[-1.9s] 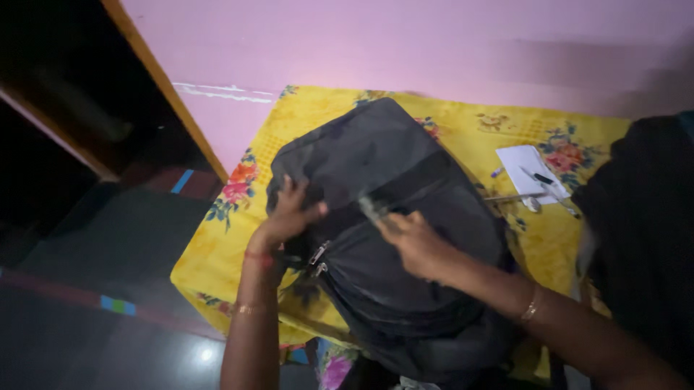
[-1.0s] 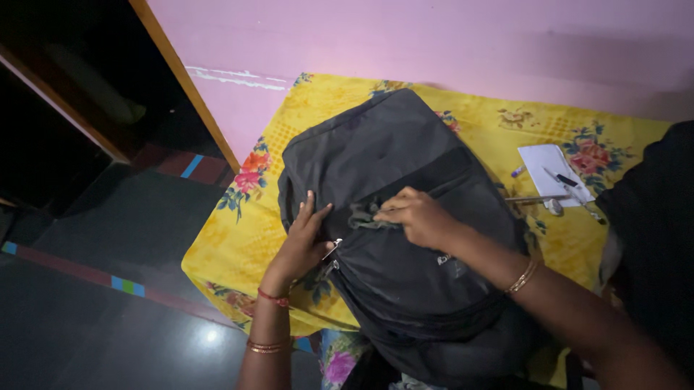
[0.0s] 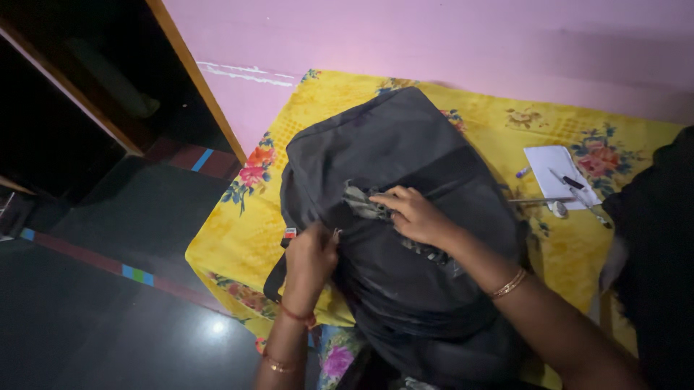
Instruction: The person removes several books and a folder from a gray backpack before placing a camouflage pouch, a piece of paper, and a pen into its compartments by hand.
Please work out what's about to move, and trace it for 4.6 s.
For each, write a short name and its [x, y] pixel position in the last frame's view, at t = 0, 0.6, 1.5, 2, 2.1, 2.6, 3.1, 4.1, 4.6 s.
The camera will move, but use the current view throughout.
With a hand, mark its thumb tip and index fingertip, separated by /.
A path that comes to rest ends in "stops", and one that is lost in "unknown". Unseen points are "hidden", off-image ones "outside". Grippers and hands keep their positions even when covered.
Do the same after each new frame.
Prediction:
camouflage cloth: [382, 214] [409, 241] [426, 258] [426, 258] [426, 258] [426, 258] [426, 258] [373, 272] [417, 208]
left hand: [337, 233]/[328, 237] [335, 229]/[336, 240] [336, 246]/[330, 232] [324, 236]/[330, 235] [325, 231]/[331, 231] [336, 212]/[342, 221] [341, 245]/[338, 237] [346, 238]/[337, 232] [350, 235]/[343, 226]
right hand: [396, 219]/[372, 198] [405, 220]/[399, 216] [360, 240]/[355, 230] [347, 247]/[344, 240] [347, 249]/[343, 241] [347, 242]/[348, 238] [348, 241]/[350, 238] [396, 298]/[367, 278] [414, 253]/[401, 232]

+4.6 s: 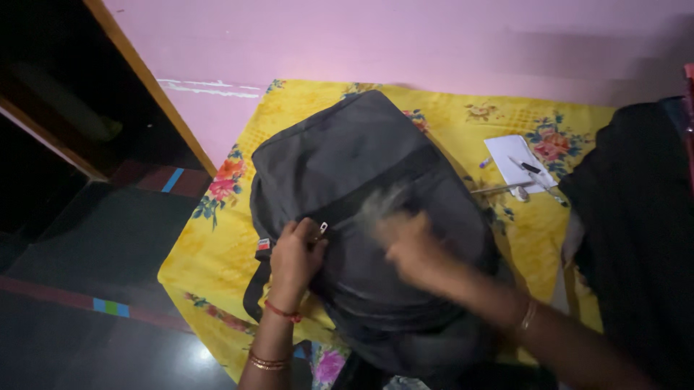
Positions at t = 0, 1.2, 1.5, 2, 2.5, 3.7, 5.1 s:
camouflage cloth: [382, 208] [470, 187] [510, 180] [440, 208] [384, 188] [303, 226] [384, 168]
left hand: [324, 240]/[316, 232] [362, 318]/[375, 275] [354, 242]/[350, 244] [263, 145]/[261, 148] [282, 170]/[276, 158] [283, 168]/[281, 152] [295, 177]/[304, 121]
right hand: [389, 251]/[374, 232] [486, 208]/[479, 184] [515, 194]/[516, 167] [466, 228]/[453, 208] [386, 211]/[366, 189] [342, 239]/[310, 237] [380, 161]/[379, 141]

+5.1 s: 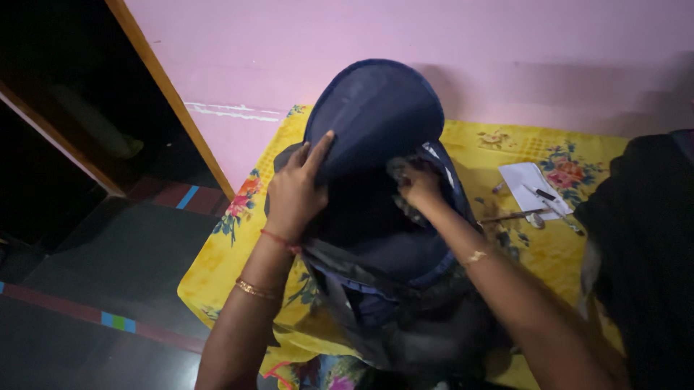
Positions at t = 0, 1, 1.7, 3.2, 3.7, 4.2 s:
camouflage cloth: [404, 184] [442, 242] [467, 310] [407, 215] [348, 301] [452, 321]
left hand: [320, 184]/[333, 132] [327, 204]/[346, 159] [355, 254]/[362, 235] [305, 170]/[312, 167] [310, 174]/[314, 170] [314, 175]/[317, 172]
right hand: [400, 180]/[400, 161] [459, 250]/[441, 237] [468, 308]/[442, 303] [426, 234]/[413, 224] [387, 309]/[358, 320] [449, 303]/[430, 300]

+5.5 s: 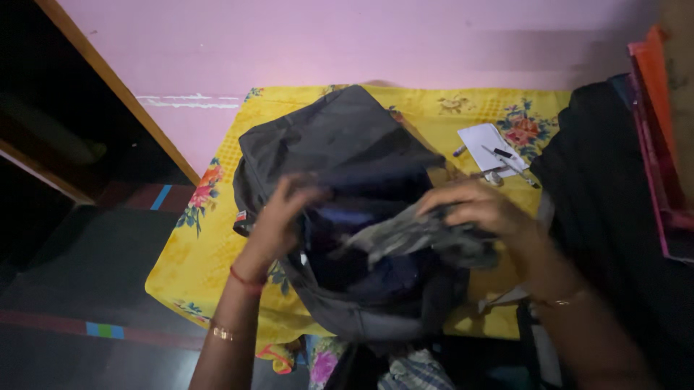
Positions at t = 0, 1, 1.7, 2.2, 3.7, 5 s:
dark gray backpack: [351, 210] [341, 192] [348, 165] [355, 159] [350, 174] [321, 186]
camouflage cloth: [425, 234] [409, 243] [466, 198] hidden [473, 165] [429, 160]
left hand: [290, 223]/[320, 195] [326, 202]/[325, 200] [323, 146]/[328, 143] [416, 151]/[409, 139] [397, 236]/[394, 234] [323, 208]/[323, 214]
right hand: [455, 222]/[424, 215] [446, 281]/[423, 264] [458, 164]/[445, 161] [483, 173]/[471, 165] [476, 147]/[485, 133] [431, 146]/[432, 117]

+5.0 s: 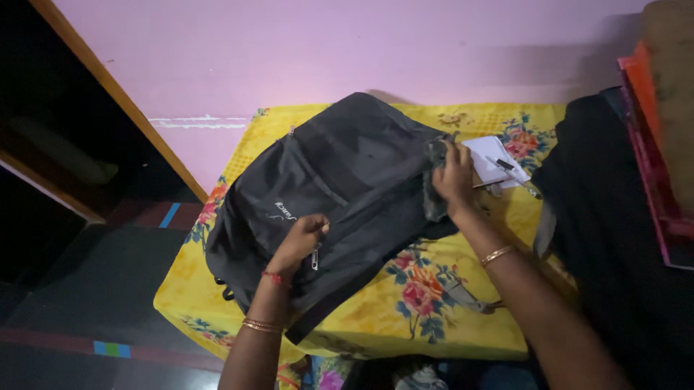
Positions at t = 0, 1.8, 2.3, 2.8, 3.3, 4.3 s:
dark gray backpack: [329, 206] [333, 207] [331, 210] [332, 217] [333, 227] [332, 231]
camouflage cloth: [435, 180] [391, 210] [410, 208] [409, 160] [356, 210] [368, 142]
left hand: [330, 228]/[331, 233] [332, 235]/[330, 239] [338, 235]/[336, 244] [353, 280]/[361, 273] [346, 224]/[325, 187] [356, 237]/[323, 199]
right hand: [436, 166]/[436, 138] [392, 215]/[398, 196] [412, 199]/[419, 194] [414, 155]/[417, 127] [374, 217]/[356, 201] [374, 152]/[365, 142]

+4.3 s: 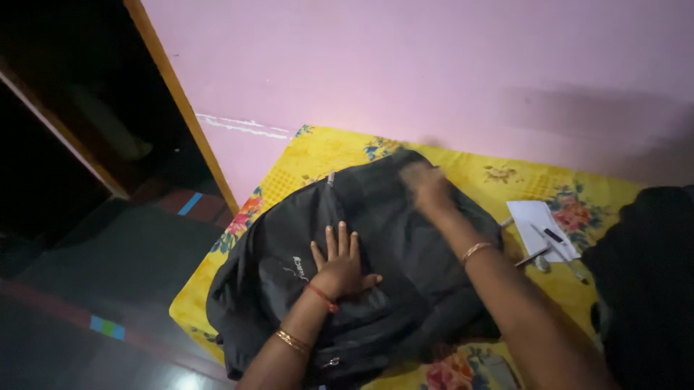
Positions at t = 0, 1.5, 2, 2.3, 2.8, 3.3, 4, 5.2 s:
dark gray backpack: [356, 269] [359, 268] [353, 263] [363, 257] [361, 254] [359, 247] [358, 247] [360, 257]
camouflage cloth: [408, 178] [439, 230] [380, 248] [355, 176] [367, 216] [403, 232] [413, 190] [445, 257]
left hand: [381, 282]/[352, 232] [384, 279]/[355, 231] [432, 292]/[430, 255] [400, 204]/[404, 189] [411, 227]/[423, 210] [437, 245]/[450, 229] [432, 212]/[445, 195] [441, 281]/[444, 246]
right hand: [413, 190]/[405, 178] [435, 246]/[414, 228] [444, 224]/[436, 214] [449, 227]/[441, 217] [460, 216]/[455, 207] [475, 212]/[477, 201] [472, 209]/[472, 199] [466, 210]/[463, 201]

